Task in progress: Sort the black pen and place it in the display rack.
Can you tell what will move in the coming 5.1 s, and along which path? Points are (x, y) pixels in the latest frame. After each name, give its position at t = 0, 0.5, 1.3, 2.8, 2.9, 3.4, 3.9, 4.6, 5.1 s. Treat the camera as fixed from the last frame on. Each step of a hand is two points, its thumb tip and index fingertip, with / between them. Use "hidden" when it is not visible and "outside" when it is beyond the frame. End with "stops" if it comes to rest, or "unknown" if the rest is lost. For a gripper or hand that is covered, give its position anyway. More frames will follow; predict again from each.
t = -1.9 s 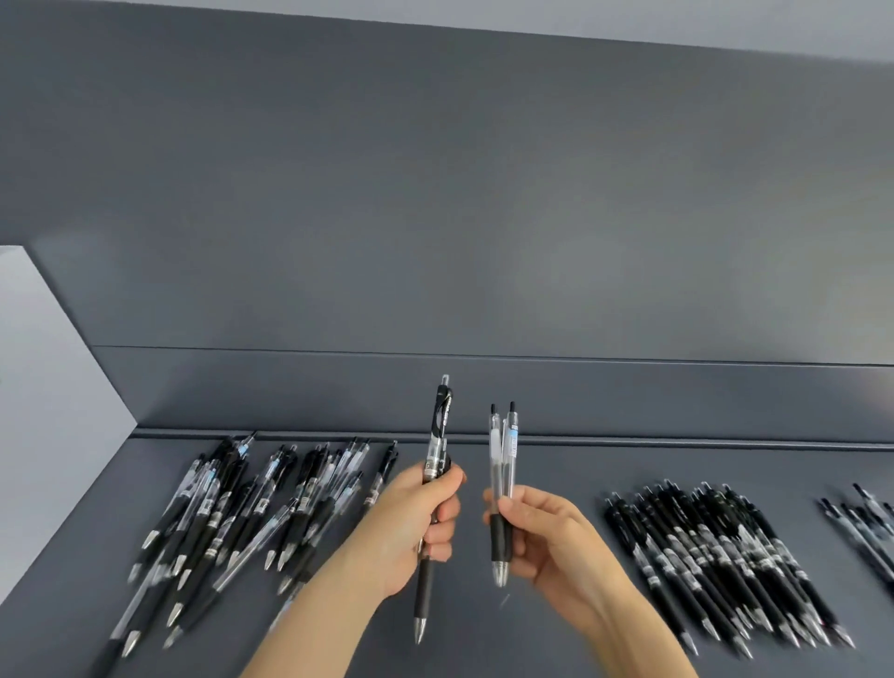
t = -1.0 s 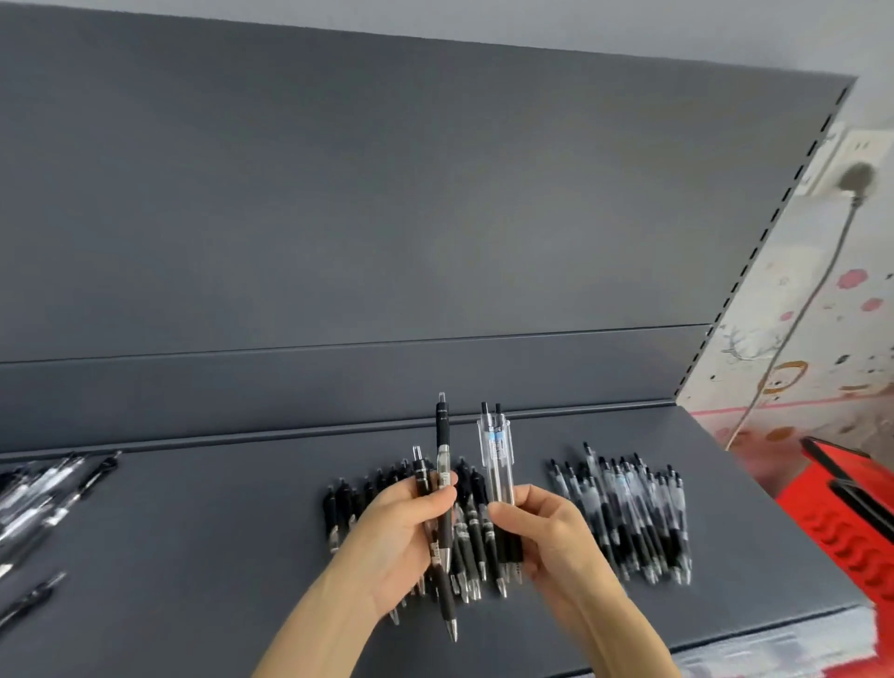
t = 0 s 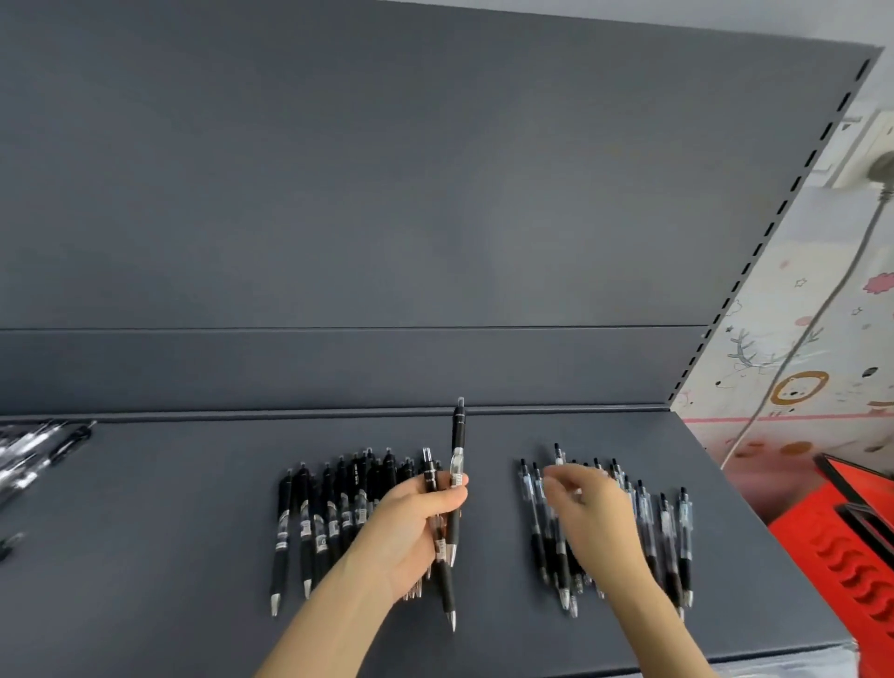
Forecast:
black gel pen: (440, 541) (337, 531) (326, 534) hidden hidden hidden hidden hidden hidden
black gel pen: (457, 479) (411, 478) (367, 517) hidden hidden hidden hidden hidden hidden
black gel pen: (35, 468) (35, 468) (35, 468) (56, 485) (26, 490) outside (100, 467) (533, 475) (586, 486)
black gel pen: outside outside outside outside outside outside (45, 476) (379, 499) (432, 510)
clear pen with black grip: outside outside outside outside outside outside (45, 492) (517, 501) hidden
left hand: (467, 496)/(473, 485) (342, 498)/(365, 473) (337, 483)/(318, 463) outside outside outside (91, 439)/(96, 437) (389, 477)/(409, 465) (436, 499)/(454, 484)
right hand: (548, 477)/(536, 480) (409, 475)/(394, 475) (365, 494)/(379, 492) (42, 506)/(38, 501) (15, 510)/(20, 492) outside (71, 486)/(54, 488) (518, 491)/(528, 484) (583, 505)/(599, 524)

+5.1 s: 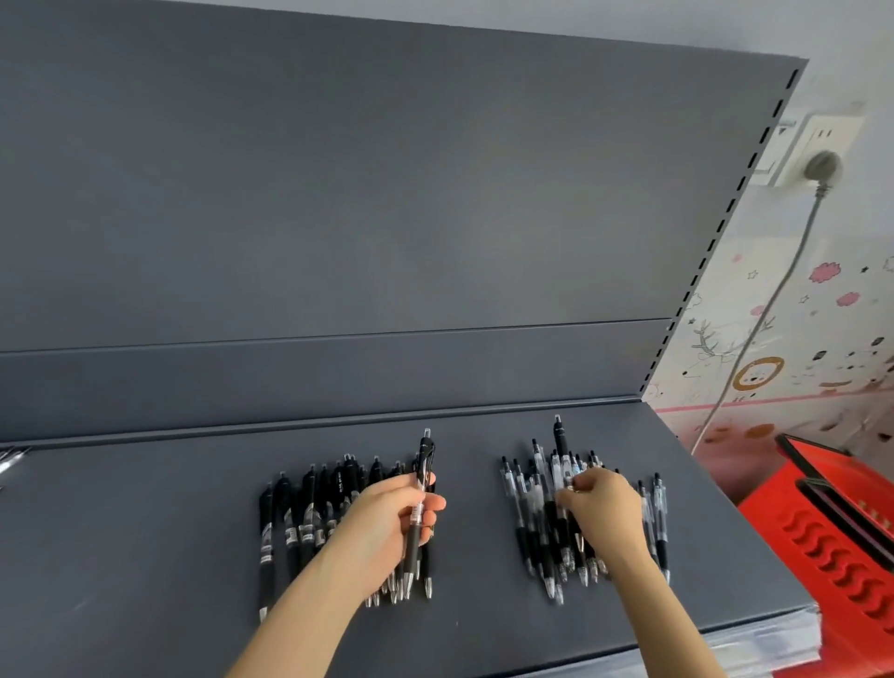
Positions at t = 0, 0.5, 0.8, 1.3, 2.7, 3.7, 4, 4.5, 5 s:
black gel pen: (566, 478) (422, 486) (366, 513) (368, 520) hidden hidden hidden hidden hidden
black gel pen: (418, 512) (300, 518) (271, 533) (281, 534) hidden hidden hidden hidden hidden
clear pen with black grip: outside outside outside outside outside outside outside outside (60, 504)
left hand: (421, 500)/(438, 484) (313, 501)/(317, 491) (288, 510)/(283, 505) (296, 499)/(281, 482) outside outside outside outside (10, 512)/(26, 483)
right hand: (564, 497)/(580, 513) (422, 496)/(416, 492) (370, 509)/(372, 511) (364, 496)/(365, 477) outside outside outside outside (28, 540)/(2, 537)

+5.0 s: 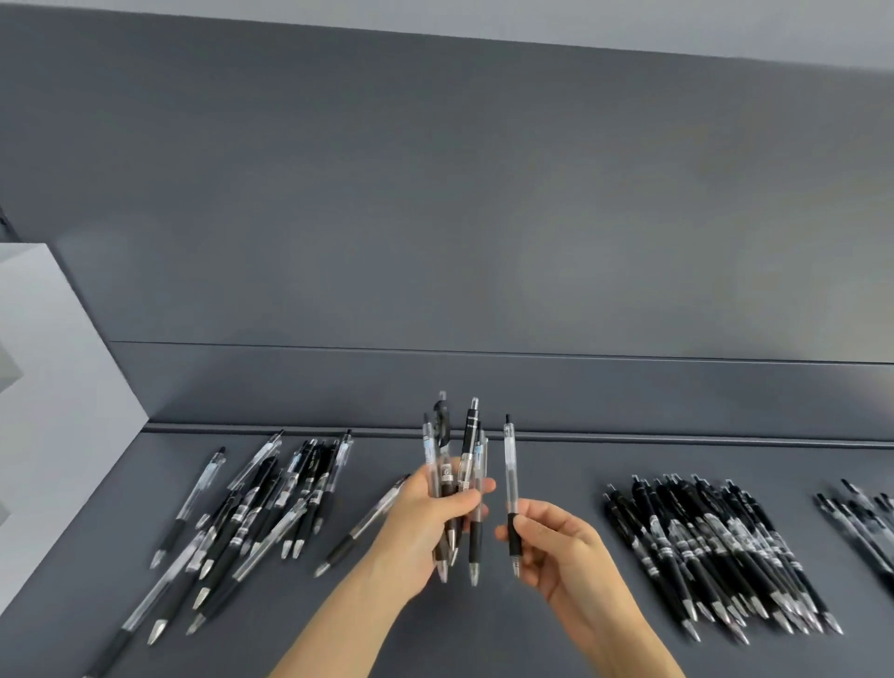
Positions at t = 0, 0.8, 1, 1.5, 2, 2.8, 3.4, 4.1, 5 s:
clear pen with black grip: (513, 495) outside outside outside hidden hidden hidden hidden hidden
bunch of black and clear pens: (450, 486) (751, 494) (777, 507) (844, 534) (863, 533) (676, 525) (695, 544) (742, 534) outside
clear pen with black grip: (478, 506) (792, 512) (822, 526) outside hidden hidden hidden hidden hidden
left hand: (475, 496)/(477, 471) (793, 509)/(790, 490) (812, 509)/(811, 495) (863, 545)/(877, 530) (885, 543)/outside (693, 515)/(703, 522) (694, 518)/(707, 515) (733, 503)/(749, 493) (799, 517)/(762, 472)
right hand: (507, 525)/(499, 519) (786, 540)/(786, 543) (825, 550)/(818, 546) outside outside (741, 514)/(756, 532) (692, 497)/(725, 528) (743, 528)/(746, 532) outside

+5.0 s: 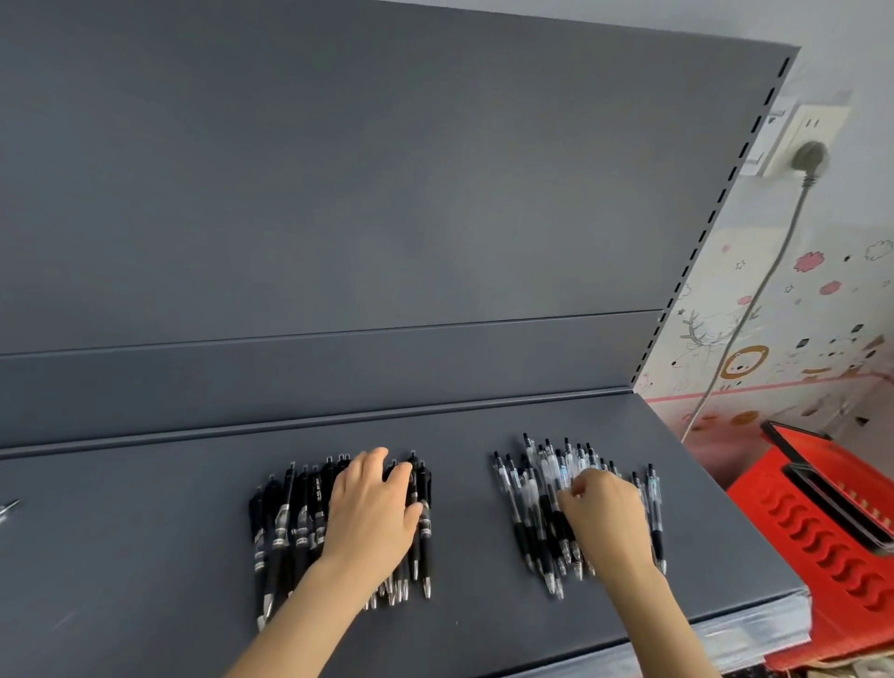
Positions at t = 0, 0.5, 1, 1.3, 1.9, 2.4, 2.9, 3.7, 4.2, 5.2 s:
clear pen with black grip: outside outside outside outside outside outside outside (311, 515) (585, 504) hidden
clear pen with black grip: hidden hidden hidden hidden hidden outside outside (247, 587) (420, 573) (452, 507)
black gel pen: hidden hidden hidden hidden hidden outside outside (275, 491) (428, 484) (373, 425)
black gel pen: hidden hidden hidden hidden hidden outside outside (293, 476) (445, 478) (387, 420)
left hand: (421, 484)/(409, 442) (289, 503)/(278, 461) outside outside outside outside outside (283, 500)/(298, 499) (442, 499)/(449, 497) (393, 432)/(401, 426)
right hand: (573, 494)/(582, 515) (413, 474)/(413, 461) (134, 508)/(161, 469) outside outside outside outside (301, 509)/(280, 511) (578, 482)/(586, 504) (446, 514)/(448, 521)

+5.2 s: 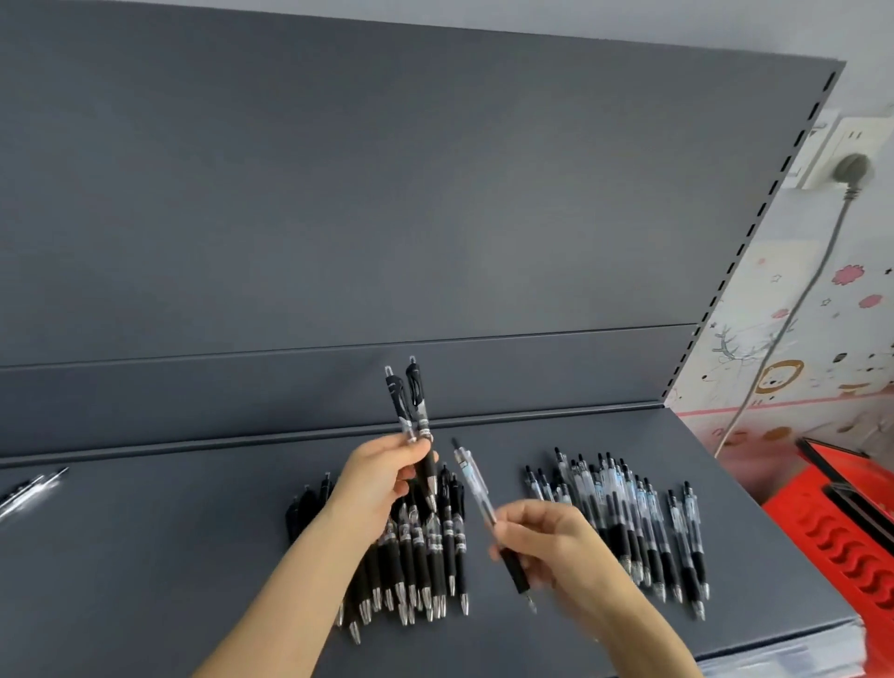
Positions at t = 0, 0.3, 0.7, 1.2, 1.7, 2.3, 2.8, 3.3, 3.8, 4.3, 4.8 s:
clear pen with black grip: (493, 524) (474, 480) (556, 483) (585, 530) hidden hidden hidden hidden hidden hidden hidden
black gel pen: (409, 438) (441, 499) (427, 509) (428, 513) (427, 519) (312, 542) (322, 556) hidden hidden hidden hidden
black gel pen: (423, 433) (459, 484) (445, 491) (445, 493) (444, 498) (414, 525) (403, 533) hidden hidden hidden hidden
left hand: (429, 445)/(437, 440) (460, 511)/(470, 499) (452, 524)/(446, 514) (452, 519)/(452, 511) (450, 522)/(454, 513) (315, 540)/(314, 527) (336, 536)/(323, 513) (222, 547)/(219, 528) outside outside outside
right hand: (486, 531)/(490, 538) (461, 486)/(461, 493) (548, 488)/(551, 499) (593, 513)/(587, 507) (479, 485)/(480, 512) (409, 516)/(412, 511) (401, 517)/(407, 496) (314, 512)/(314, 487) (29, 568)/(46, 547) outside outside

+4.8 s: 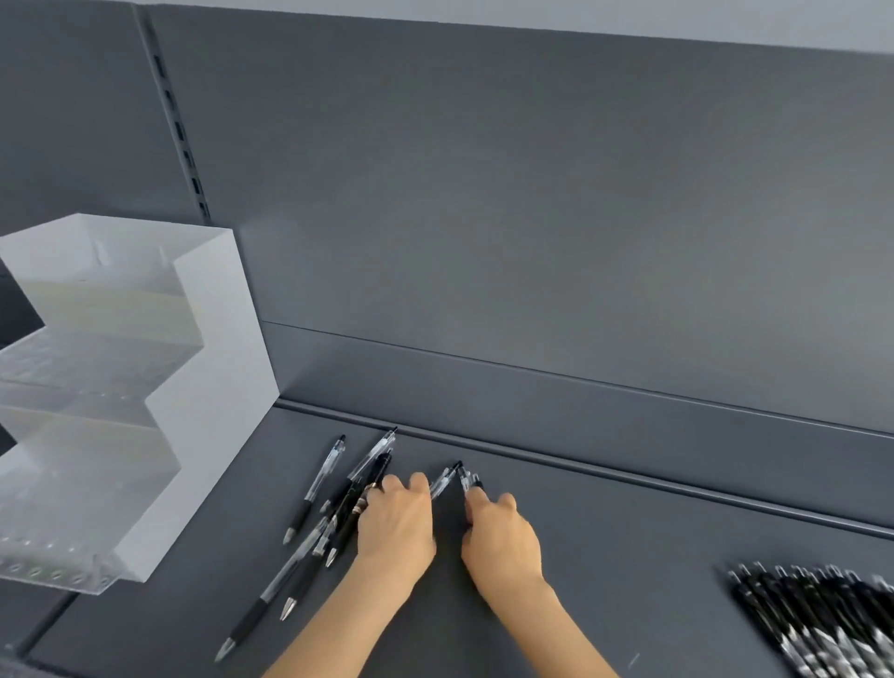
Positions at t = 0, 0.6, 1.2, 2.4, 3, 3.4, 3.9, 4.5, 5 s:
black gel pen: (478, 514) (572, 565) (742, 619) hidden hidden hidden hidden hidden hidden
clear pen with black grip: (469, 510) (556, 528) (688, 566) outside outside hidden hidden hidden hidden
clear pen with black grip: (423, 499) (498, 498) (646, 538) outside outside outside outside outside outside
black gel pen: hidden (488, 554) (647, 586) outside outside outside outside outside outside
left hand: (421, 520)/(412, 480) (524, 505)/(526, 513) (704, 567)/(696, 562) outside outside outside outside outside outside
right hand: (478, 521)/(476, 499) (553, 541)/(547, 541) (733, 585)/(725, 578) outside outside outside outside outside outside

